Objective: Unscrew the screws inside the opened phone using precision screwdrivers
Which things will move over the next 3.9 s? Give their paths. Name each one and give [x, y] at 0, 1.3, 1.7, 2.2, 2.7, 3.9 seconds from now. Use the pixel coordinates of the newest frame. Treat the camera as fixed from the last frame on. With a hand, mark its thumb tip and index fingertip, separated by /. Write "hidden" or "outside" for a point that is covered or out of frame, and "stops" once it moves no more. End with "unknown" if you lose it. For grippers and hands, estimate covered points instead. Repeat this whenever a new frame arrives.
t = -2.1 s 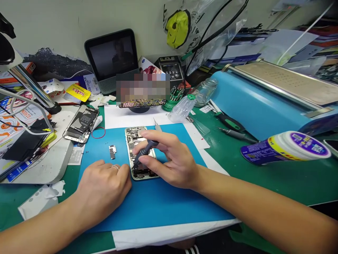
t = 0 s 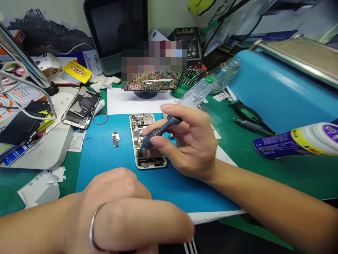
dark gray precision screwdriver: [159, 132] [166, 131] [169, 130] [167, 130] [166, 132] [169, 130]
right hand: [153, 141]/[161, 112] [163, 138]/[175, 101] [164, 136]/[182, 98] [162, 140]/[178, 102] stops

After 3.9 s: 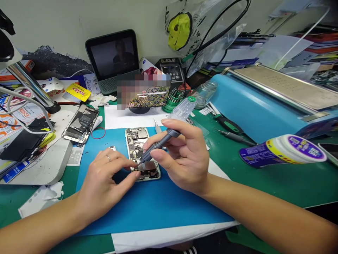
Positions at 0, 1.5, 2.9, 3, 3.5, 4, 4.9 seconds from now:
dark gray precision screwdriver: [157, 147] [152, 153] [160, 153] [160, 150] [153, 156] [153, 156] [150, 163]
left hand: [137, 170]/[137, 168] [146, 197]/[143, 175] [143, 182]/[142, 179] [143, 184]/[142, 179] [144, 191]/[143, 178] stops
right hand: [152, 154]/[162, 126] [147, 159]/[144, 142] [154, 160]/[156, 136] [155, 157]/[159, 134] [149, 162]/[147, 143] [149, 162]/[145, 144] [152, 166]/[142, 154]

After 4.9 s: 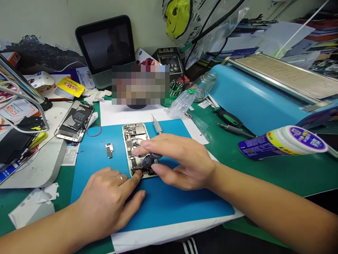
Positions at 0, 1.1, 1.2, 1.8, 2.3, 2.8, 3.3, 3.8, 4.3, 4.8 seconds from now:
dark gray precision screwdriver: [148, 161] [150, 163] [152, 163] [149, 164] [148, 163] [174, 125] [180, 109] [171, 112] [175, 111] [175, 117]
left hand: [143, 190]/[142, 177] [143, 191]/[142, 179] [143, 191]/[142, 179] [144, 191]/[142, 177] [143, 191]/[142, 178] [142, 190]/[145, 173] [143, 192]/[147, 176] [144, 193]/[147, 177] [144, 195]/[147, 177] [145, 197]/[146, 178]
right hand: [150, 164]/[140, 152] [151, 166]/[143, 157] [151, 166]/[142, 156] [148, 165]/[138, 158] [147, 167]/[137, 159] [161, 137]/[180, 94] [161, 116]/[171, 93] [155, 123]/[161, 96] [154, 120]/[160, 120] [160, 116]/[154, 115]

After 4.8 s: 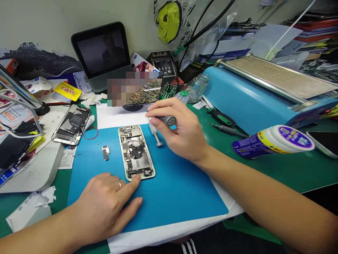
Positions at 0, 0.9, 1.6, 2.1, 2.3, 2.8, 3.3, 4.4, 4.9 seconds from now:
dark gray precision screwdriver: [166, 121] [149, 130] [149, 136] stops
light gray precision screwdriver: [155, 133] hidden [147, 122] [154, 135] [156, 136] [145, 145] [134, 156] [147, 151] [147, 152]
left hand: [140, 199]/[142, 180] [140, 199]/[143, 180] [140, 199]/[142, 180] [139, 198]/[142, 180] [139, 200]/[142, 181] [140, 200]/[142, 180] [140, 199]/[142, 180] [126, 169]/[130, 171] [126, 170]/[130, 172]
right hand: [153, 119]/[146, 119] [155, 127]/[145, 129] [148, 127]/[141, 129] [155, 130]/[139, 128] [147, 145]/[143, 128] [138, 155]/[136, 129] [133, 163]/[123, 150] [143, 161]/[146, 135] [140, 164]/[140, 137]

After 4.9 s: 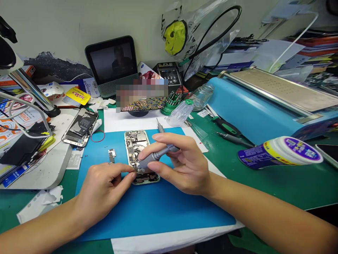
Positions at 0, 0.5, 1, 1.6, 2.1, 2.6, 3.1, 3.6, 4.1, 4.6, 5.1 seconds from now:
light gray precision screwdriver: [156, 155] [154, 155] [155, 156] [155, 156] [155, 156] [155, 155] [153, 159] [154, 157] [154, 158] [145, 167] [143, 170]
left hand: [133, 173]/[137, 175] [134, 173]/[137, 175] [134, 174]/[137, 175] [135, 174]/[137, 175] [135, 173]/[138, 174] [135, 172]/[138, 174] [134, 174]/[139, 176] [135, 176]/[139, 171] [130, 172]/[131, 174] [131, 174]/[130, 180] [130, 175]/[128, 182]
right hand: [148, 166]/[152, 140] [148, 166]/[150, 141] [148, 167]/[150, 140] [151, 165]/[157, 138] [152, 165]/[158, 139] [150, 166]/[155, 139] [148, 169]/[150, 142] [149, 167]/[155, 134] [149, 166]/[150, 140] [143, 177]/[136, 156] [141, 180]/[133, 161]

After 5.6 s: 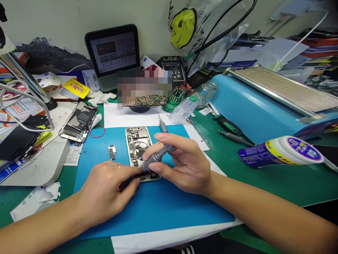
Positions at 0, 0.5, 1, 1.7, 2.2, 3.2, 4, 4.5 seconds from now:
light gray precision screwdriver: [157, 156] [157, 156] [157, 158] [151, 164] [148, 166] [147, 171] stops
left hand: [137, 178]/[147, 173] [138, 177]/[145, 176] [139, 177]/[143, 179] [133, 173]/[132, 177] [133, 173]/[130, 180] [132, 176]/[130, 183] [138, 179]/[135, 181] [139, 179]/[133, 182]
right hand: [150, 167]/[154, 138] [150, 169]/[159, 139] [151, 170]/[158, 140] [148, 176]/[142, 151] [147, 176]/[140, 154] [153, 179]/[136, 162] [155, 175]/[136, 157] [154, 176]/[135, 160]

